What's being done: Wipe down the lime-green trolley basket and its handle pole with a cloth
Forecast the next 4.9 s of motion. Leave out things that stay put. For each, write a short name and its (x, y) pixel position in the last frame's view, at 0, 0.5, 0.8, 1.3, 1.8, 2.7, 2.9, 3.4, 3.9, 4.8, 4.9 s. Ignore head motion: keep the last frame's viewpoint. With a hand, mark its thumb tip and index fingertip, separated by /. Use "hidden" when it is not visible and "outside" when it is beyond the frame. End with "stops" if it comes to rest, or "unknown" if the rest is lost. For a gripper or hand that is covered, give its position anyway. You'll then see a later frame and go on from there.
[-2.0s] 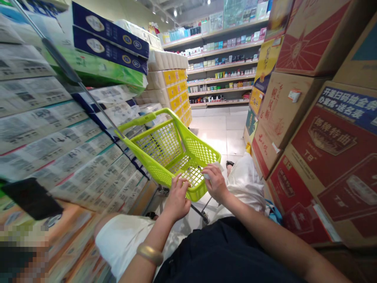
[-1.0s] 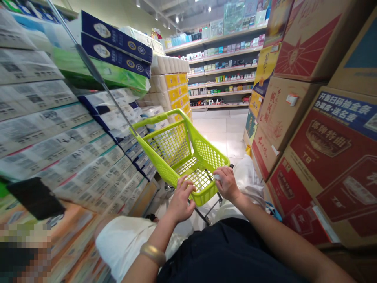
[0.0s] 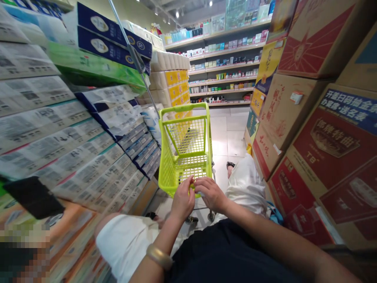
small white cloth: (193, 186) (203, 182) (206, 165) (200, 170) (197, 178) (203, 181) (200, 187) (200, 198) (200, 191) (205, 161) (206, 158)
left hand: (190, 189)/(195, 177) (189, 192)/(194, 184) (193, 197)/(198, 188) (189, 199)/(194, 192) (189, 200)/(194, 193) (187, 201)/(191, 194) stops
right hand: (201, 192)/(193, 193) (206, 183)/(196, 180) (207, 170)/(199, 165) (202, 173)/(193, 169) (198, 179)/(191, 178) (205, 185)/(198, 178) (205, 189)/(197, 190) (202, 197)/(195, 198) (203, 189)/(196, 187) (205, 163)/(202, 162) (205, 161)/(201, 159)

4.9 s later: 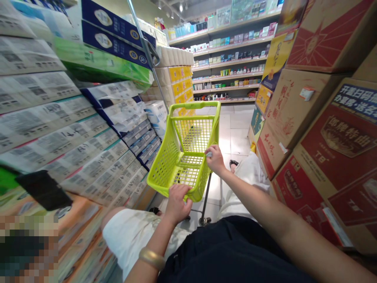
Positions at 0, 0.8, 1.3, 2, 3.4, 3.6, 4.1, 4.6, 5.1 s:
small white cloth: (209, 155) (201, 168) (189, 193) (194, 184) (184, 177) (202, 157) (196, 163) (187, 174) (181, 182)
left hand: (187, 199)/(192, 192) (187, 200)/(191, 194) (189, 199)/(191, 194) (184, 201)/(188, 196) (178, 182)/(179, 179) (177, 185)/(179, 182) (176, 187)/(178, 183) stops
right hand: (208, 158)/(205, 156) (202, 175)/(194, 170) (192, 201)/(183, 199) (196, 184)/(188, 181) (184, 176)/(181, 173) (199, 160)/(196, 156) (196, 165)/(191, 162) (189, 174)/(183, 171) (186, 181)/(177, 177)

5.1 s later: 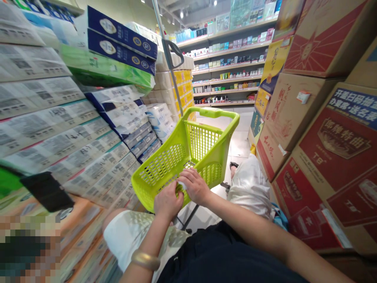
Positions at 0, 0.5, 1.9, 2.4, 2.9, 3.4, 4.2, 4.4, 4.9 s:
small white cloth: (182, 184) (192, 179) (187, 183) (190, 179) (199, 169) (198, 168) (198, 167) (216, 149) (204, 161)
left hand: (178, 191)/(179, 186) (178, 191)/(178, 184) (176, 193)/(176, 184) (175, 193)/(176, 183) (174, 192)/(175, 183) (174, 191)/(172, 185) (187, 188)/(187, 173) stops
right hand: (186, 182)/(178, 179) (197, 179)/(189, 175) (194, 181)/(187, 182) (197, 177)/(189, 175) (205, 167)/(198, 165) (201, 168)/(193, 163) (201, 166)/(193, 164) (216, 150)/(210, 147) (205, 164)/(201, 158)

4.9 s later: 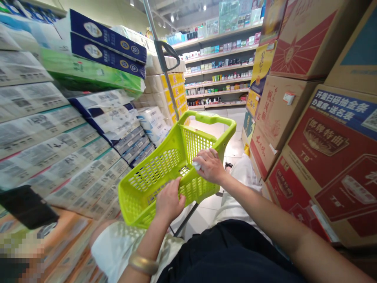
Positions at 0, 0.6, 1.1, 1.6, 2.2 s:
small white cloth: (197, 165) (199, 159) (195, 170) (203, 166) (192, 183)
right hand: (198, 167)/(194, 161) (202, 159)/(196, 157) (195, 173)/(191, 169) (207, 171)/(198, 166) (198, 181)/(190, 180)

